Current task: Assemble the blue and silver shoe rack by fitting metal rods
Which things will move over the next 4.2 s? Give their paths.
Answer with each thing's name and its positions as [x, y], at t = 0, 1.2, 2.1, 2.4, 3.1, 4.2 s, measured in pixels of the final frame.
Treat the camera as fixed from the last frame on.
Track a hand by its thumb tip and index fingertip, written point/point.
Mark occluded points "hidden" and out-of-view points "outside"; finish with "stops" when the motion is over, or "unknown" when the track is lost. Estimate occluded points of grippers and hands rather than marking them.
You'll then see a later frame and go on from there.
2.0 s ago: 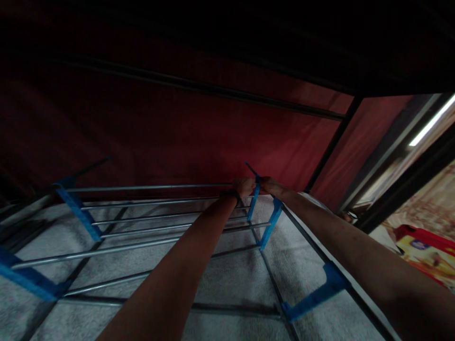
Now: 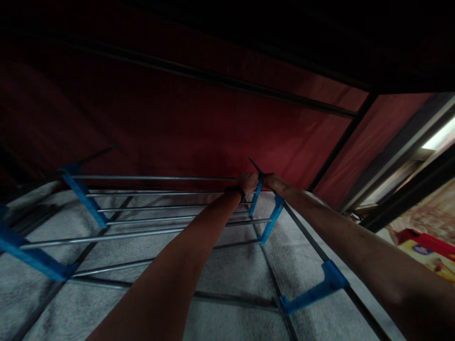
blue and silver shoe rack: [181, 232] hidden [177, 250] [177, 250] [177, 250] [186, 242]
left hand: [257, 181]/[256, 182] [234, 221]/[241, 207] outside/[98, 329] outside/[99, 328] outside/[97, 327] [239, 219]/[242, 218]

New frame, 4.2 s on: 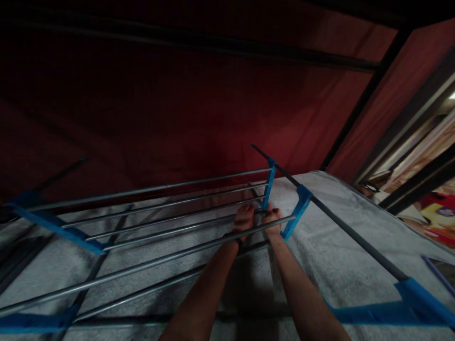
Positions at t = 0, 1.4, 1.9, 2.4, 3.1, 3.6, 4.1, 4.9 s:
blue and silver shoe rack: [199, 251] [208, 250] [190, 254] [197, 254] [205, 252] [204, 255] [197, 259] [199, 260]
left hand: [252, 215]/[255, 213] [258, 209]/[260, 211] [244, 224]/[245, 216] outside outside [98, 261]/[86, 252] [105, 261]/[109, 249] [106, 259]/[111, 251]

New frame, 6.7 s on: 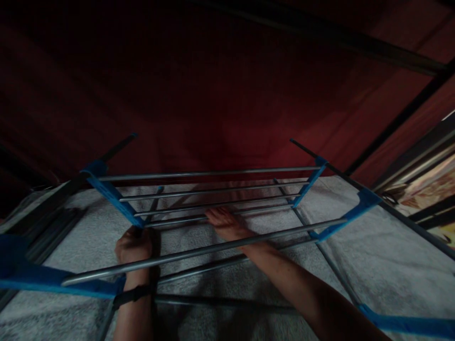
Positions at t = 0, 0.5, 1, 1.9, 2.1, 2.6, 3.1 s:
right hand: [212, 222]/[201, 220] [215, 221]/[206, 224] stops

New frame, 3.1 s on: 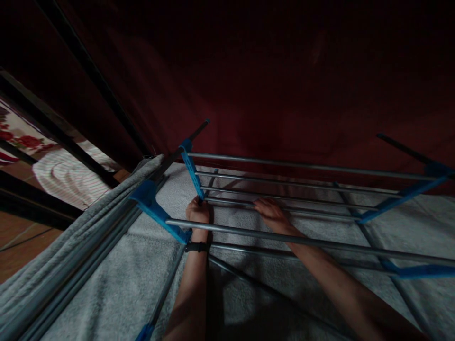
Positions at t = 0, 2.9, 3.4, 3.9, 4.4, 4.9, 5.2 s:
blue and silver shoe rack: [283, 242] [281, 240] [290, 249] [304, 264] stops

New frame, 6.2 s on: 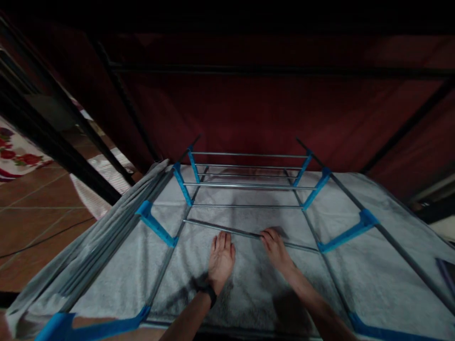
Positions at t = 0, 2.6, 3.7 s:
left hand: [232, 246]/[231, 235] [192, 207]/[191, 204] [194, 205]/[193, 205]

